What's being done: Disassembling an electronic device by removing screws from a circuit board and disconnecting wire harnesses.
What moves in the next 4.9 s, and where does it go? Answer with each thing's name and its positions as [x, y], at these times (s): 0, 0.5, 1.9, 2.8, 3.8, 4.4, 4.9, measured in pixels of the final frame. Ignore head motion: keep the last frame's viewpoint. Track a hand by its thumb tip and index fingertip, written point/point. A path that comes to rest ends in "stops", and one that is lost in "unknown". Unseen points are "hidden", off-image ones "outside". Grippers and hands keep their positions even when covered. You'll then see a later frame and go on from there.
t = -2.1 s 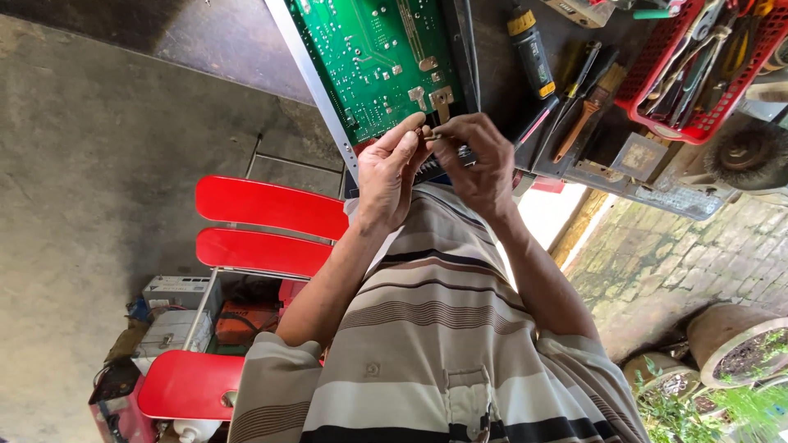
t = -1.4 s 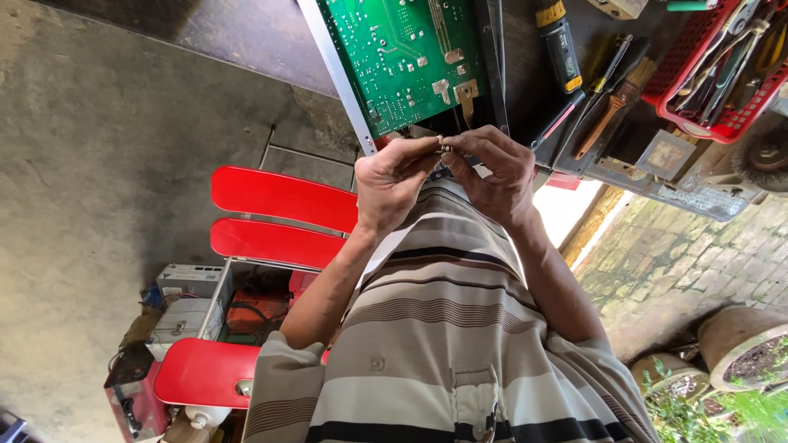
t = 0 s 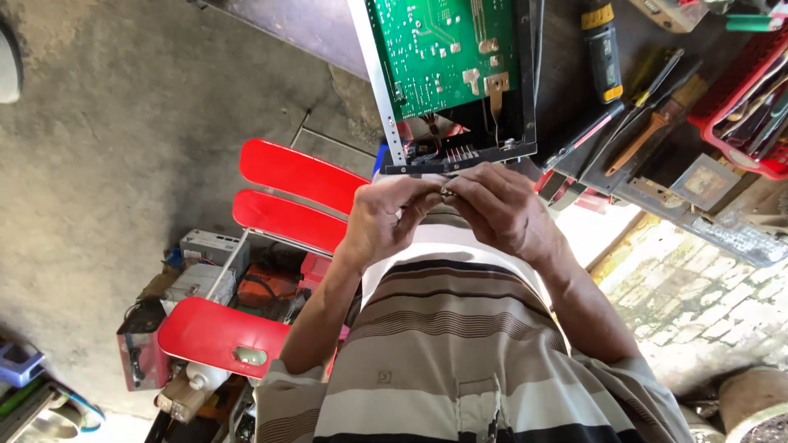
open electronic chassis with green circuit board: [453, 64] [453, 64] [471, 46] [453, 100] [449, 95] [454, 91] [462, 96]
brass terminal bolt with nut: [446, 193] [389, 153] outside outside stops
left hand: [440, 198]/[447, 187] [366, 146]/[376, 149] outside [372, 124]/[383, 125] [378, 130]/[382, 136] [379, 117]/[371, 135] [382, 116]/[371, 134]
right hand: [448, 194]/[444, 188] [390, 145]/[386, 168] [309, 43]/[336, 45] [384, 124]/[389, 117] [396, 119]/[387, 111] [400, 130]/[385, 127] [391, 125]/[386, 122]

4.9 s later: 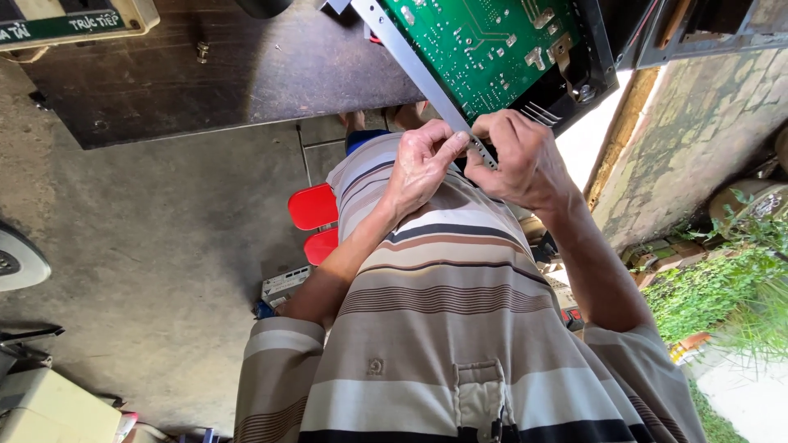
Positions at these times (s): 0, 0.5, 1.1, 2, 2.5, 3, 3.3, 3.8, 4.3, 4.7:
small metal screw: hidden hidden hidden hidden hidden hidden hidden hidden [418, 158] [276, 53]
left hand: [463, 135]/[458, 155] [468, 133]/[461, 153] [466, 135]/[464, 153] [469, 137]/[465, 153] [471, 137]/[468, 153] [470, 138]/[464, 153] [468, 140]/[464, 153] [462, 135]/[460, 149] [409, 141]/[425, 133] [283, 73]/[283, 59]
right hand: [482, 140]/[480, 142] [471, 143]/[485, 152] [478, 148]/[479, 147] [480, 141]/[485, 145] [480, 146]/[485, 149] [479, 146]/[477, 149] [480, 147]/[478, 159] [484, 146]/[481, 165] [417, 160]/[424, 168] [430, 143]/[442, 140]

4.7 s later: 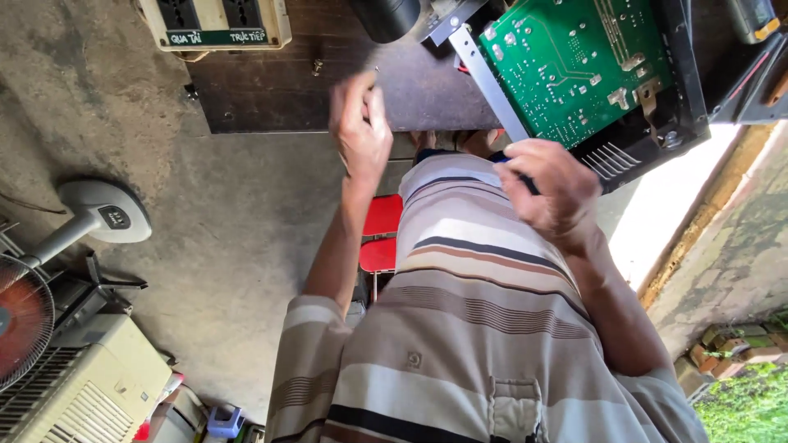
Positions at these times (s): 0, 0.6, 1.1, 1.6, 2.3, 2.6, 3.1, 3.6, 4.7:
open electronic chassis with green circuit board: [585, 74] [585, 74] [589, 69] [608, 83] [590, 104] [584, 123] [569, 141] [571, 153] [570, 151]
small metal screw: [373, 71] [354, 65] [339, 60] stops
left hand: [376, 88]/[379, 76] [357, 56]/[361, 45] [512, 165]/[510, 150] [561, 139]/[547, 132] [672, 133]/[628, 139] [558, 163]/[551, 148] [582, 176]/[565, 170] [581, 177]/[573, 171] [565, 164]/[560, 161]
right hand: [496, 163]/[508, 161] [761, 113]/[755, 122] [750, 81]/[765, 79] [689, 135]/[676, 121] [554, 180]/[551, 159] [605, 156]/[597, 142] [565, 168]/[592, 151] [576, 159]/[612, 168] [588, 151]/[592, 143]

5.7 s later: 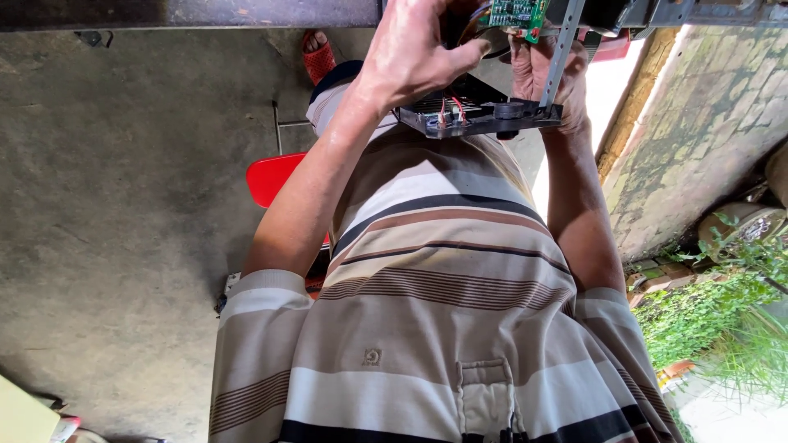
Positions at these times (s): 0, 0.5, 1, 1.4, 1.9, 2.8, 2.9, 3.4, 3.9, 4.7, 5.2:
open electronic chassis with green circuit board: [495, 34] [492, 45] [489, 55] outside outside outside outside outside outside outside outside

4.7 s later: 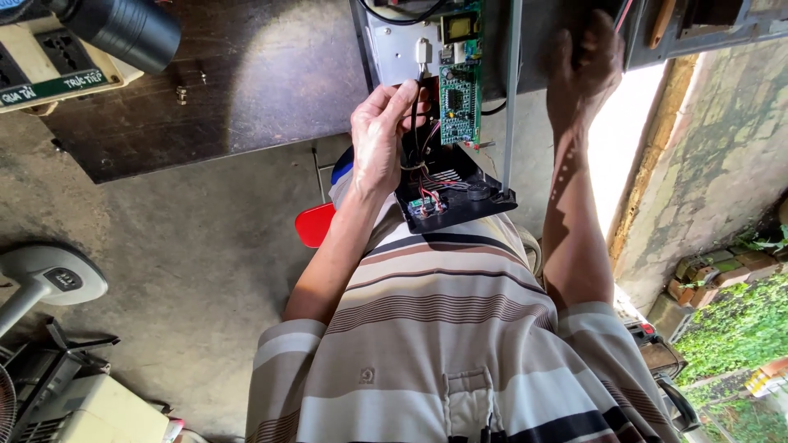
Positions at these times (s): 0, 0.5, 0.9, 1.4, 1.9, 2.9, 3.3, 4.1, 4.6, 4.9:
open electronic chassis with green circuit board: [446, 101] [443, 90] [442, 90] [439, 92] [436, 92] [434, 95] [436, 94] [427, 98] [432, 86] [430, 83]
black and yellow electric screwdriver: hidden outside [727, 38] [607, 158] [533, 135] [526, 144] [492, 136] [453, 117] [457, 98] [464, 94]
left hand: [412, 86]/[412, 101] [416, 82]/[420, 98] [415, 75]/[420, 93] [413, 72]/[408, 107] [417, 60]/[381, 117] [414, 64]/[371, 119] [417, 65]/[381, 122] [414, 69]/[385, 128] [416, 58]/[422, 101] [416, 58]/[411, 114]
right hand: [567, 32]/[588, 14] [584, 25]/[616, 5] [716, 119]/[751, 95] [644, 218]/[692, 134] [577, 173]/[610, 120] [568, 193]/[601, 132] [547, 167]/[555, 116] [532, 180]/[509, 82] [540, 172]/[512, 56] [546, 168]/[519, 55]

